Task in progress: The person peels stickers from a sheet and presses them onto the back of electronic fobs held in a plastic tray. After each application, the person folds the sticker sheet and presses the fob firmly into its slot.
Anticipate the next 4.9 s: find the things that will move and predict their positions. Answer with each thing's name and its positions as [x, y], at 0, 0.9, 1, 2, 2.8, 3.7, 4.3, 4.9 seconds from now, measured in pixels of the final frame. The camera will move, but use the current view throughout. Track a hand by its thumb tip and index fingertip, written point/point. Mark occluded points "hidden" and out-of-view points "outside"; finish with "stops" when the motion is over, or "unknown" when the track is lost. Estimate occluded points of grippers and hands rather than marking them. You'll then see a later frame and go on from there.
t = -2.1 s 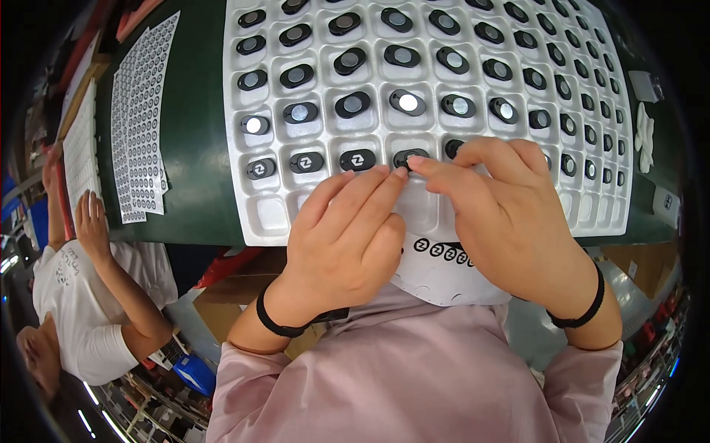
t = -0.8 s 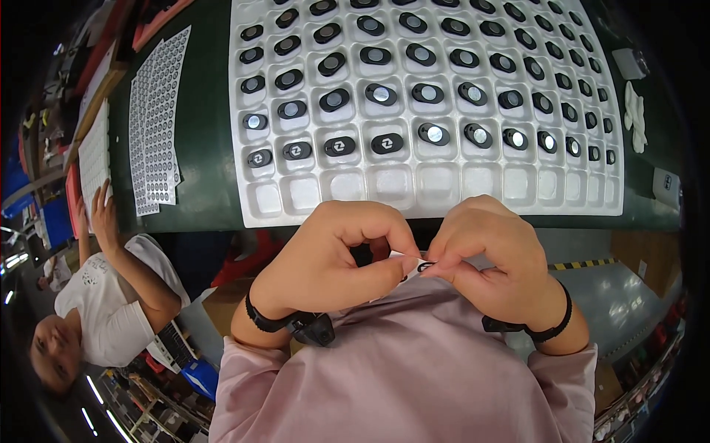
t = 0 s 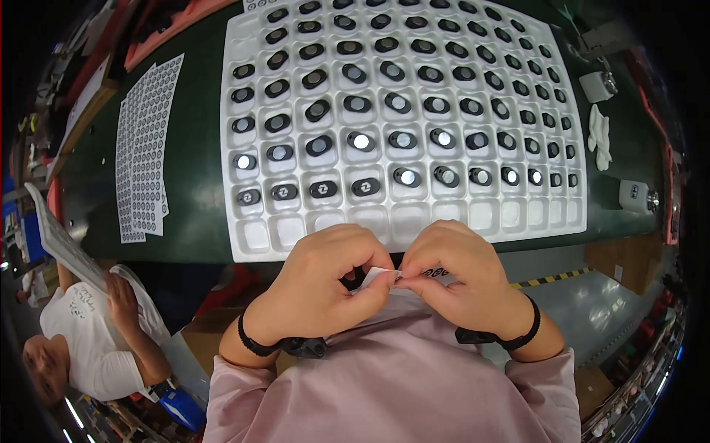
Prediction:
white sticker backing sheet: [402, 279] [407, 281] [407, 279] [429, 281] stops
round black logo sticker: [399, 275] [395, 175] [394, 173] [425, 182] [408, 187] hidden [409, 186] [409, 184]
left hand: [380, 278]/[379, 277] [356, 253]/[350, 254] [356, 252]/[350, 254] [372, 266]/[378, 262] [378, 246]/[377, 245] [377, 246]/[376, 250] [377, 246]/[376, 250] [383, 252]/[387, 249]
right hand: [401, 282]/[408, 278] [398, 195]/[398, 171] [399, 192]/[397, 168] [427, 192]/[436, 176] [420, 182]/[423, 176] unknown

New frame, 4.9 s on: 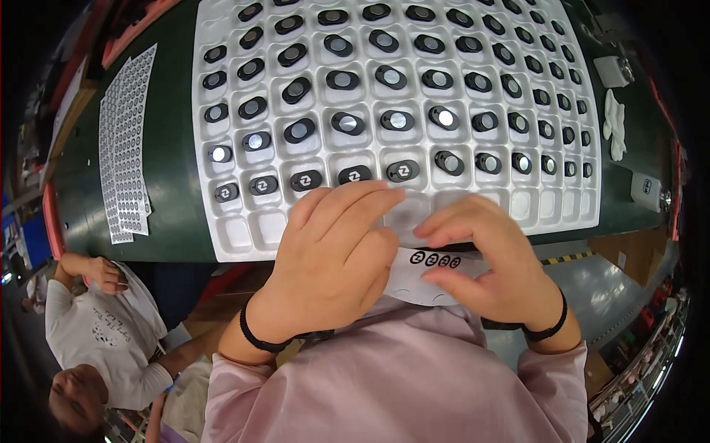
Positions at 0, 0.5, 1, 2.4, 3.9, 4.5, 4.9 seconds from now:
white sticker backing sheet: [428, 279] [438, 286] [418, 283] [457, 275] stops
round black logo sticker: [417, 257] [434, 272] [448, 285] [460, 169] [449, 172] stops
round black logo sticker: [444, 261] [464, 269] hidden [462, 254] stops
round black logo sticker: [455, 262] [475, 267] hidden [467, 257] stops
left hand: [375, 246]/[379, 244] [400, 275]/[414, 268] [414, 288]/[416, 287] [405, 245]/[410, 241] [406, 232]/[410, 234] [417, 240]/[409, 233] [414, 239]/[410, 234]
right hand: [440, 257]/[441, 241] [431, 273]/[453, 267] [430, 292]/[454, 290] [468, 171]/[472, 152] [458, 166]/[466, 161] [482, 204]/[475, 194] [479, 223]/[462, 200]

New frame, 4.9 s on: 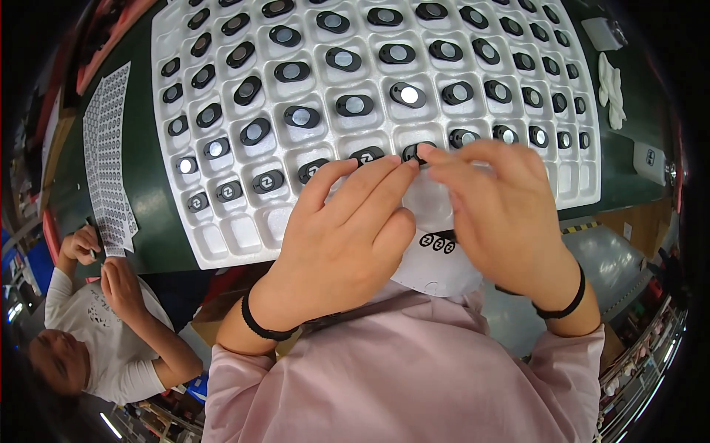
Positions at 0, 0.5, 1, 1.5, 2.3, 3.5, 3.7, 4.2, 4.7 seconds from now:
white sticker backing sheet: [438, 268] [439, 272] [431, 279] [418, 269] [481, 261] stops
round black logo sticker: [426, 240] [430, 255] [437, 272] [444, 268] [468, 149] [464, 148] stops
left hand: [392, 229]/[386, 225] [387, 250]/[401, 236] [407, 277]/[417, 272] [409, 267]/[415, 264] [423, 240]/[430, 236] [423, 216]/[425, 221] [424, 217]/[426, 221] [430, 223]/[428, 215] unknown
right hand: [464, 206]/[440, 184] [440, 261]/[455, 253] [452, 259]/[463, 275] [452, 265]/[453, 270] [477, 155]/[474, 134] [475, 142]/[485, 137] stops

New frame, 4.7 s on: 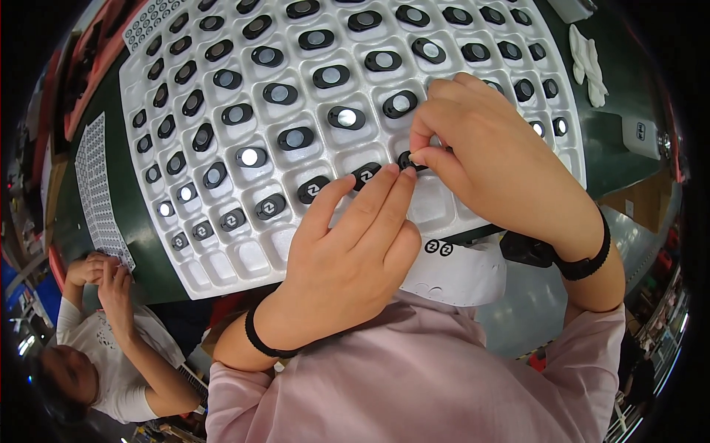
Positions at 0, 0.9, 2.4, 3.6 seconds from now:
white sticker backing sheet: [455, 274] [455, 274] [449, 279] [488, 263]
round black logo sticker: [432, 246] [432, 246] [446, 265] [474, 140]

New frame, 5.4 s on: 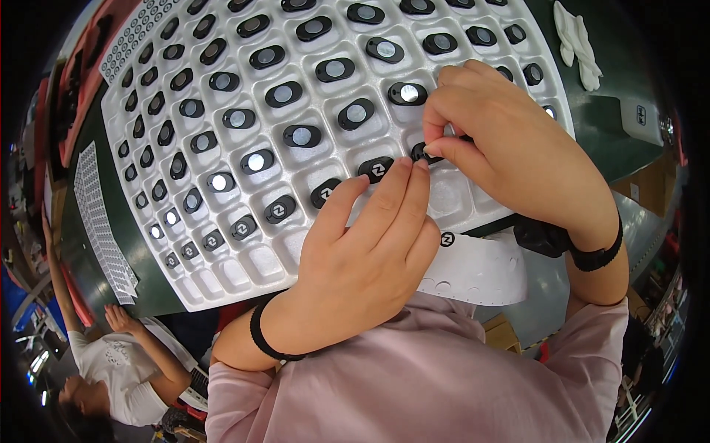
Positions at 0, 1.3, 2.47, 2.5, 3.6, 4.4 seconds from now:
white sticker backing sheet: [472, 270] [472, 270] [475, 266] [474, 269] [467, 273] [494, 267]
round black logo sticker: [446, 238] [446, 238] [462, 243] [462, 245] [472, 274] [480, 137]
left hand: [400, 234]/[403, 228] [402, 240]/[400, 233] [421, 257]/[435, 238] [421, 258]/[435, 239] [442, 272]/[438, 268] [430, 264]/[437, 254]
right hand: [442, 143]/[449, 132] [476, 214]/[471, 205] [457, 262]/[471, 232] [457, 262]/[471, 234] [465, 272]/[485, 274] [486, 148]/[483, 125]

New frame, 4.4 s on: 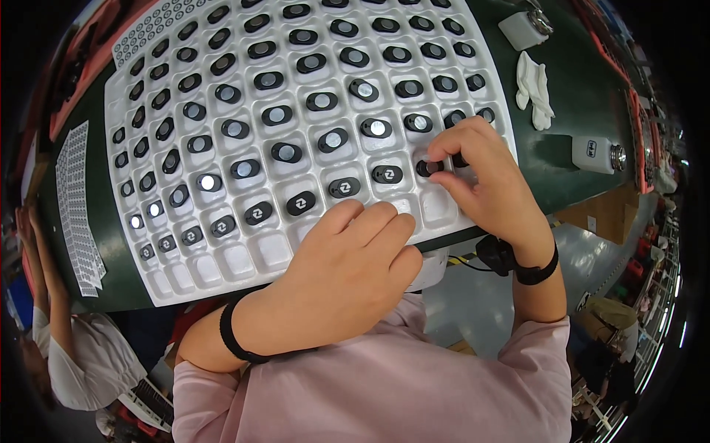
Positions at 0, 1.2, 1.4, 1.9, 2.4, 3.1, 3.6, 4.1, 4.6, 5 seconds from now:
white sticker backing sheet: [427, 271] [427, 271] [427, 271] [427, 271] [427, 271] [427, 271] [427, 271] [390, 294] [367, 341] [352, 367]
round black logo sticker: [434, 167] [432, 168] [432, 168] [431, 168] [430, 169] [432, 167] [387, 177] stops
round black logo sticker: hidden hidden hidden hidden hidden hidden hidden [327, 280] [342, 322] [340, 347]
left hand: [384, 272]/[390, 262] [396, 242]/[396, 234] stops
right hand: [439, 177]/[437, 157] [444, 166]/[445, 158] [443, 164]/[446, 158] [440, 163]/[445, 156] [440, 164]/[445, 157] [471, 212]/[455, 205] [446, 238]/[450, 218] [432, 287]/[442, 267] [382, 324]/[386, 327] [352, 344]/[357, 352]

